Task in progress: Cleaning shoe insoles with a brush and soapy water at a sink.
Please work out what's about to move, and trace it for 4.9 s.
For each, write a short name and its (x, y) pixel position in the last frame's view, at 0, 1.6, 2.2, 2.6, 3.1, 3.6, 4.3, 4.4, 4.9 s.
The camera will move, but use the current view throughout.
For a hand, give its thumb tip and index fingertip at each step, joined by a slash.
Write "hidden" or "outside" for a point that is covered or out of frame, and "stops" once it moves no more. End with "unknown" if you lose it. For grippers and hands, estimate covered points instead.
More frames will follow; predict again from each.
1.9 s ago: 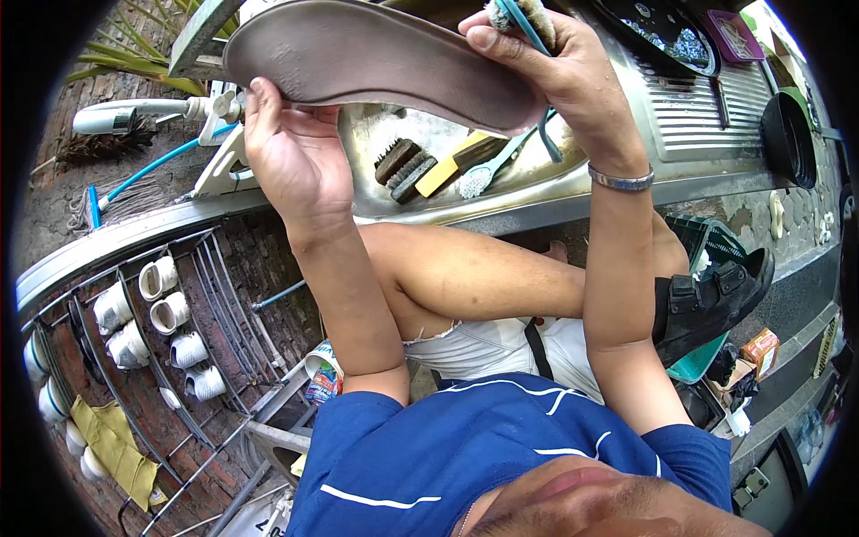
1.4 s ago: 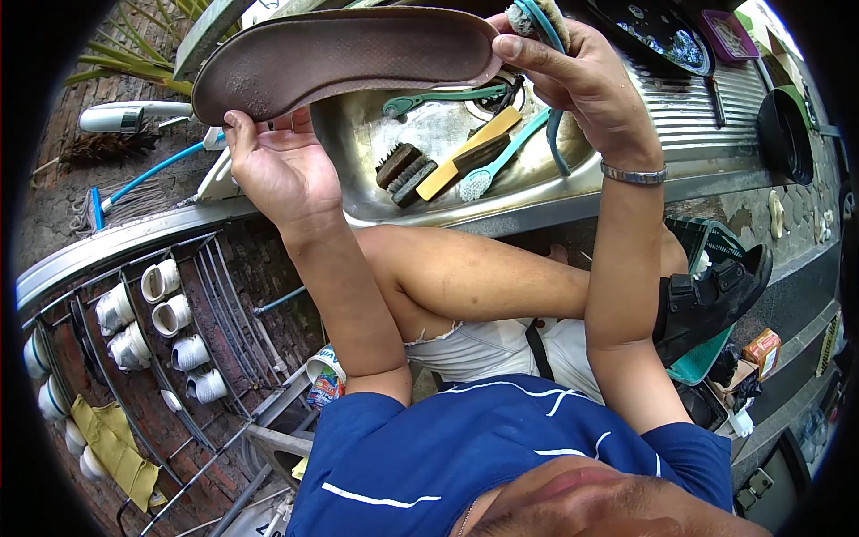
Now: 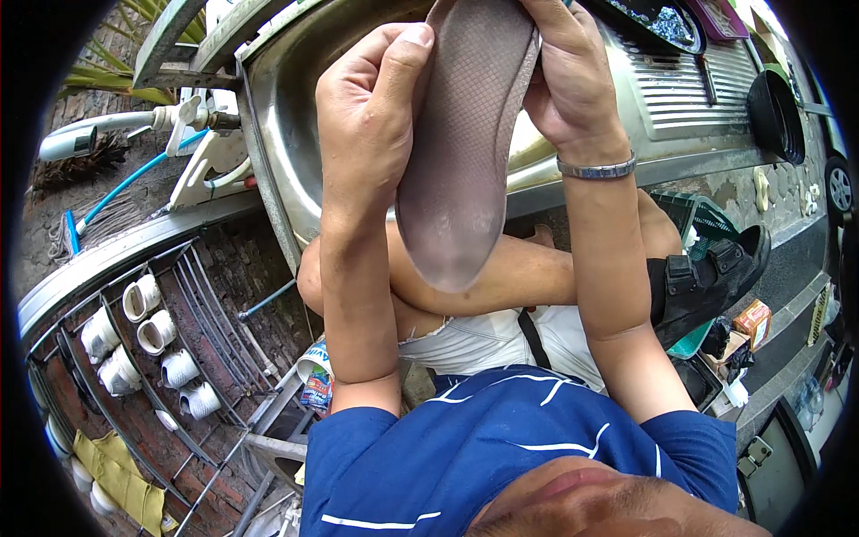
brown shoe insole: (463, 134) (616, 104) (601, 97) (592, 86) (602, 100) (606, 105) (608, 99) (601, 98) (619, 109)
teal scrub brush with grayish bristles: hidden (658, 9) (620, 88) (596, 96) (609, 89) (616, 127) (613, 92) (607, 99) (667, 9)
left hand: (420, 31)/(448, 33) (615, 150)/(607, 90) (637, 180)/(639, 135) (627, 173)/(642, 150) (633, 177)/(644, 158) (634, 180)/(641, 169) (641, 179)/(647, 169) (638, 183)/(645, 173) (644, 189)/(653, 150)
right hand: outside (656, 5)/outside (615, 94)/(621, 68) (598, 101)/(603, 81) (608, 99)/(615, 83) (612, 121)/(619, 102) (608, 104)/(617, 85) (606, 108)/(616, 90) (649, 7)/(664, 0)

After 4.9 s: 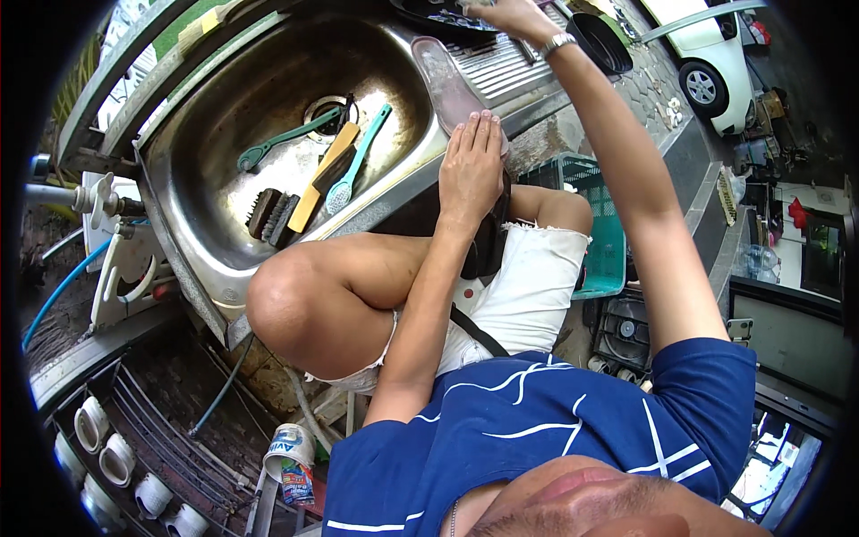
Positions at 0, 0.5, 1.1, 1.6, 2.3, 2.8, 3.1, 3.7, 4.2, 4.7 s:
brown shoe insole: (458, 99) (473, 106) (469, 105) (471, 99) (486, 128) (473, 121) (473, 122) (477, 118) (480, 120) (486, 106)
teal scrub brush with grayish bristles: (476, 5) (454, 40) (472, 97) (480, 104) (482, 106) (467, 99) (468, 99) (465, 91) (472, 100) (494, 89)
left hand: (501, 153)/(496, 118) (504, 156)/(504, 124) (504, 151)/(507, 144) (507, 147)/(511, 133) (518, 165)/(519, 151) (504, 151)/(504, 146) (507, 150)/(507, 141) (506, 142)/(507, 132) (507, 144)/(509, 135) (500, 139)/(505, 131)
right hand: (462, 10)/outside (451, 34)/(458, 25) (472, 105)/(470, 89) (475, 104)/(473, 88) (478, 110)/(476, 96) (469, 106)/(470, 88) (469, 98)/(465, 80) (460, 87)/(464, 80) (460, 93)/(463, 84) (463, 71)/(463, 58)

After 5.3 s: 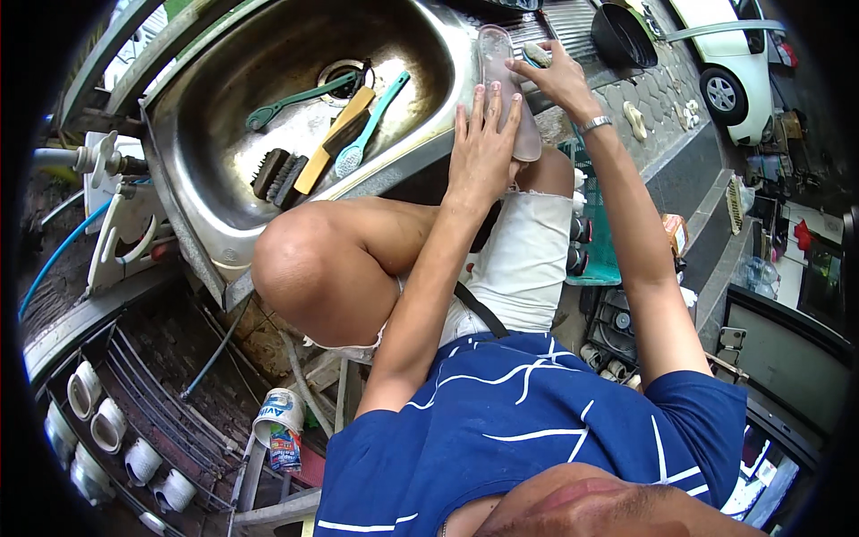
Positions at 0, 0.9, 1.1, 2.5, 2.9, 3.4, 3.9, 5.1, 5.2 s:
brown shoe insole: (506, 89) (222, 127) (220, 139) (209, 169) (154, 199) (142, 214) (189, 170) (240, 151) (238, 157)
teal scrub brush with grayish bristles: (537, 56) (240, 83) (241, 99) (255, 66) (261, 57) (257, 59) (254, 59) stops
white faucet lever: (103, 161) (114, 166) (121, 160) hidden (114, 158) stops
left hand: (511, 153)/(514, 97) (148, 171)/(117, 172) (141, 176)/(136, 168) (174, 198)/(162, 192) (130, 252)/(117, 248) (124, 270)/(110, 271) (162, 210)/(147, 210) (206, 176)/(189, 171) (203, 185)/(186, 180)
right hand: (500, 64)/(535, 49) (222, 113)/(228, 98) (221, 128)/(227, 115) (235, 79)/(230, 80) (240, 69)/(238, 72) (237, 70)/(233, 74) (235, 68)/(231, 74) (234, 76)/(230, 76) (234, 76)/(230, 75)

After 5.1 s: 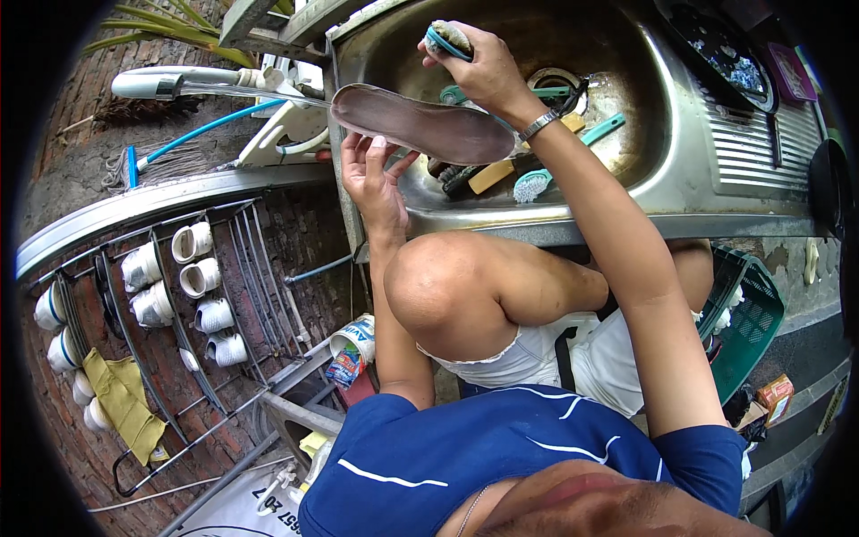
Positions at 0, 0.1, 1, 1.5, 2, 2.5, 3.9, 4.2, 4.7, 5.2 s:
brown shoe insole: (421, 126) (418, 131) (384, 67) (379, 54) (387, 59) (383, 105) (421, 163) (451, 141) (465, 146) (449, 178)
teal scrub brush with grayish bristles: (450, 42) (450, 40) (449, 56) (452, 47) (442, 53) (439, 72) (450, 102) (491, 111) (497, 121) (572, 93)
white faucet lever: (282, 83) (282, 83) (282, 83) (268, 81) (262, 94) stops
left hand: (377, 139)/(363, 123) (372, 147)/(358, 131) (300, 103)/(325, 80) (249, 98)/(246, 89) (249, 75)/outside (231, 115)/(312, 106) (435, 150)/(425, 125) (459, 155)/(446, 130) (466, 171)/(448, 151) (464, 225)/(451, 205)
right hand: (430, 48)/(426, 46) (431, 48)/(426, 44) (458, 61)/(438, 47) (439, 51)/(439, 40) (421, 65)/(424, 61) (413, 83)/(407, 105) (459, 105)/(437, 89) (500, 116)/(476, 94) (516, 129)/(485, 93) (575, 89)/(566, 69)

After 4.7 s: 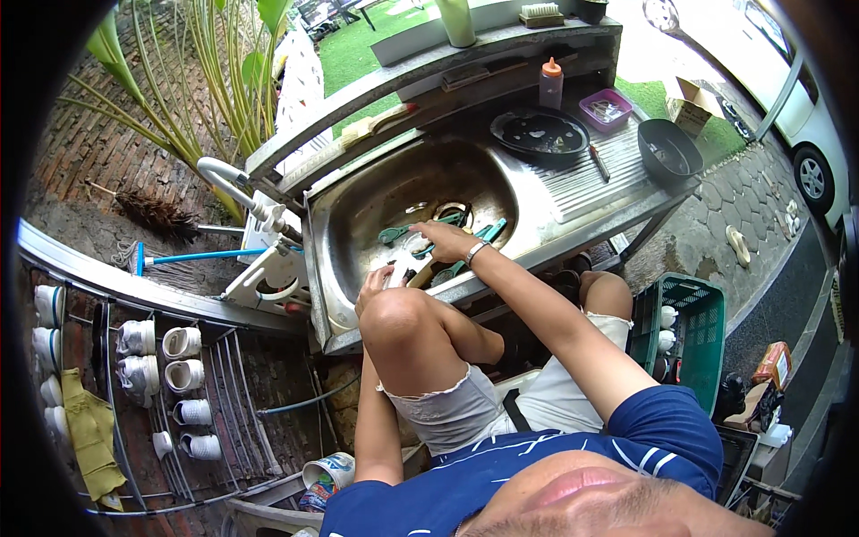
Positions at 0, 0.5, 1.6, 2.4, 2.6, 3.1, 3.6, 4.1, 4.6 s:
brown shoe insole: (401, 264) (388, 262) (500, 231) (536, 225) (532, 210) (535, 213) (535, 211) (533, 216) (531, 195)
teal scrub brush with grayish bristles: (421, 246) (458, 206) (559, 156) (560, 155) (555, 201) (559, 224) (561, 202) (558, 137) (553, 173)
left hand: (404, 280)/(390, 267) (401, 294)/(391, 281) (489, 240)/(482, 226) (537, 237)/(532, 216) (556, 250)/(548, 228) (554, 248)/(546, 240) (556, 244)/(546, 235) (554, 251)/(544, 236) (549, 242)/(542, 218)
right hand: (435, 249)/(411, 228) (461, 204)/(450, 191) (549, 102)/(562, 101) (569, 159)/(570, 143) (557, 210)/(560, 190) (561, 229)/(564, 211) (562, 212)/(570, 196) (563, 137)/(565, 137) (548, 180)/(548, 163)

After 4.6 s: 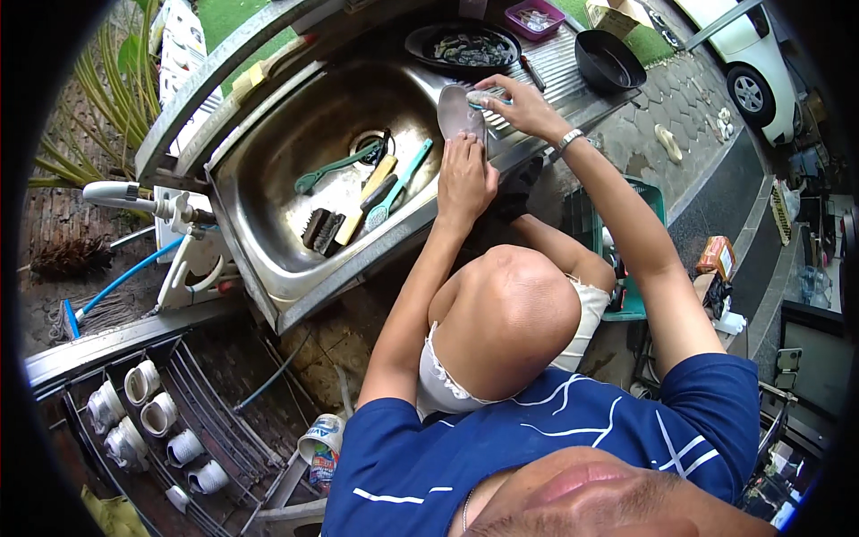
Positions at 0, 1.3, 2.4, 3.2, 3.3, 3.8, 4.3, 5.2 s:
brown shoe insole: (462, 124) (458, 136) (471, 142) (469, 136) (469, 137) (464, 135) (472, 129) (458, 147)
teal scrub brush with grayish bristles: (483, 98) (475, 133) (485, 138) (484, 121) (477, 113) (482, 56) (505, 133) (502, 143)
left hand: (487, 171)/(476, 147) (489, 174)/(481, 151) (492, 188)/(485, 160) (496, 183)/(493, 156) (491, 184)/(489, 158) (491, 185)/(479, 152) (505, 177)/(492, 142) (497, 175)/(492, 149)
right hand: (479, 106)/(477, 88) (478, 133)/(480, 117) (486, 142)/(489, 125) (482, 124)/(491, 112) (473, 109)/(481, 96) (481, 61)/(481, 53) (498, 133)/(499, 118) (498, 143)/(498, 132)

